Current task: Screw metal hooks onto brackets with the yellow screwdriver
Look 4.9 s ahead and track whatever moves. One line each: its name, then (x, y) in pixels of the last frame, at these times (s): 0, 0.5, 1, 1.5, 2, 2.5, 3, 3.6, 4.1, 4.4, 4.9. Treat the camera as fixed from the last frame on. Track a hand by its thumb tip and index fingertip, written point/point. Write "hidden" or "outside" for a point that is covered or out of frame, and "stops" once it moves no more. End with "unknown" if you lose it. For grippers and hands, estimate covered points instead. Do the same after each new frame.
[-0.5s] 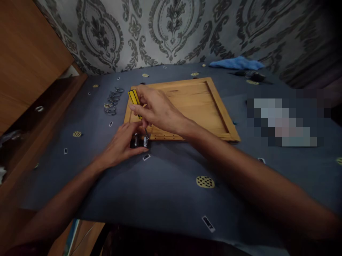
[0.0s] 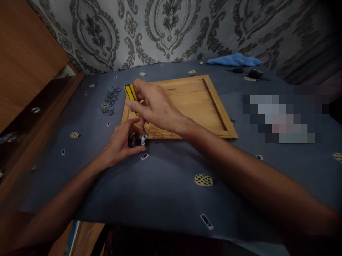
yellow and black screwdriver: (134, 103) (134, 102) (132, 103) (130, 105) (132, 102) (137, 105) (164, 123) (138, 113) (128, 111) stops
left hand: (146, 146)/(142, 125) (146, 146)/(142, 126) (146, 145)/(141, 128) (145, 145)/(139, 131) (146, 145)/(140, 130) (145, 145)/(142, 125) (144, 146)/(142, 122) (144, 145)/(142, 129) (145, 145)/(139, 127) (146, 145)/(137, 133) (145, 146)/(138, 133)
right hand: (124, 101)/(138, 100) (124, 102)/(137, 101) (122, 103)/(136, 102) (121, 104)/(133, 102) (124, 102)/(135, 101) (129, 106)/(139, 103) (153, 132)/(163, 124) (131, 118)/(145, 116) (121, 114)/(133, 109) (120, 114)/(132, 108) (122, 114)/(114, 108)

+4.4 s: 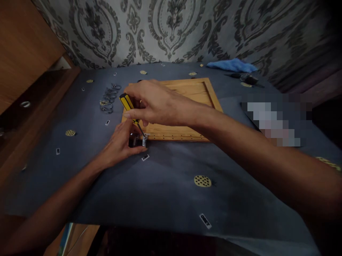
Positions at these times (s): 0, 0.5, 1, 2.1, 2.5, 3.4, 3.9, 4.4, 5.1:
yellow and black screwdriver: (131, 110) (132, 111) (131, 114) (132, 111) (132, 110) (136, 112) (139, 111) (139, 111) (137, 116)
left hand: (147, 146)/(138, 133) (146, 146)/(139, 134) (147, 146)/(140, 132) (147, 146)/(140, 133) (148, 147)/(141, 128) (148, 147)/(143, 124) (147, 147)/(142, 122) (148, 147)/(142, 123) (147, 147)/(139, 134)
right hand: (123, 113)/(137, 108) (126, 114)/(118, 107) (119, 110)/(115, 108) (118, 101)/(119, 97) (122, 100)/(117, 93) (123, 101)/(128, 96) (125, 99)/(135, 93) (127, 97)/(132, 96) (128, 107)/(125, 107)

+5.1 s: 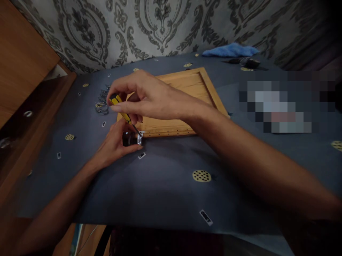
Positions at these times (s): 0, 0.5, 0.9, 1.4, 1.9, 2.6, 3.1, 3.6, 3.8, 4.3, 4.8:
left hand: (142, 145)/(134, 133) (144, 144)/(135, 127) (143, 145)/(135, 123) (143, 144)/(135, 128) (143, 144)/(137, 123) (143, 145)/(136, 126) (143, 145)/(136, 126) (144, 145)/(137, 127) (143, 144)/(135, 130) (142, 145)/(136, 121) (143, 145)/(136, 127)
right hand: (113, 107)/(110, 107) (105, 98)/(121, 98) (109, 95)/(123, 97) (107, 101)/(119, 96) (110, 102)/(117, 95) (111, 104)/(110, 98) unknown

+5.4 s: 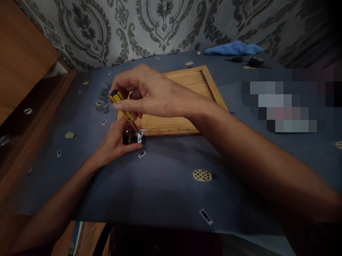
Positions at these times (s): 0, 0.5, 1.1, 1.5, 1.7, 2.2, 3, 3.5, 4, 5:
yellow and black screwdriver: (125, 112) (126, 111) (126, 113) (127, 105) (127, 108) (127, 111) (125, 113) (124, 112) (124, 113) (127, 107)
left hand: (143, 143)/(136, 128) (143, 143)/(135, 129) (142, 143)/(135, 132) (142, 143)/(136, 118) (142, 144)/(138, 122) (144, 144)/(136, 127) (143, 143)/(135, 132) (143, 143)/(135, 131) unknown
right hand: (114, 105)/(122, 103) (112, 106)/(117, 102) (108, 106)/(130, 105) (110, 93)/(132, 95) (109, 97)/(130, 96) (110, 102)/(133, 101) (106, 105)/(129, 103) (106, 105)/(127, 100) (106, 106)/(119, 110) (111, 94)/(121, 100)

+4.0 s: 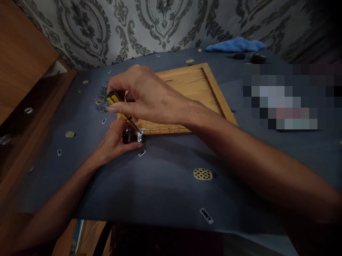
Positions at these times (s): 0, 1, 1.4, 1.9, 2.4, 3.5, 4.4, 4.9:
yellow and black screwdriver: (123, 112) (127, 106) (126, 108) (127, 105) (129, 102) (143, 94) (156, 114) (158, 113)
right hand: (105, 105)/(118, 109) (111, 93)/(121, 98) (110, 96)/(123, 103) (108, 93)/(123, 100) (114, 91)/(128, 95) (138, 86)/(146, 83) (171, 109)/(169, 107) (191, 118)/(187, 116)

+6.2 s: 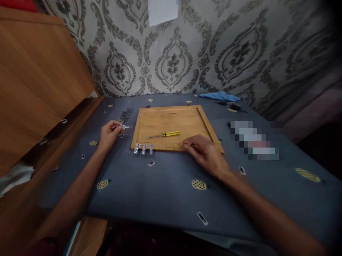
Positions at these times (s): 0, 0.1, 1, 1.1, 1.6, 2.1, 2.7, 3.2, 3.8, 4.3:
silver metal hook: (126, 127) (136, 134) (160, 161) (160, 160) (162, 157) (163, 148) (163, 150) (164, 149) (161, 146) (161, 145)
left hand: (124, 125)/(122, 127) (134, 131)/(132, 131) (150, 146)/(151, 143) (153, 151)/(152, 143) (159, 163)/(157, 146) (151, 155)/(154, 140) (158, 160)/(154, 140) (166, 166)/(164, 143) (164, 165)/(161, 144) (163, 163)/(160, 146)
right hand: (185, 145)/(184, 148) (178, 149)/(175, 148) (156, 170)/(163, 172) (157, 169)/(163, 170) (159, 164)/(163, 166) (154, 154)/(159, 158) (161, 156)/(164, 162) (162, 155)/(165, 164) (158, 149)/(162, 159) (155, 150)/(160, 158)

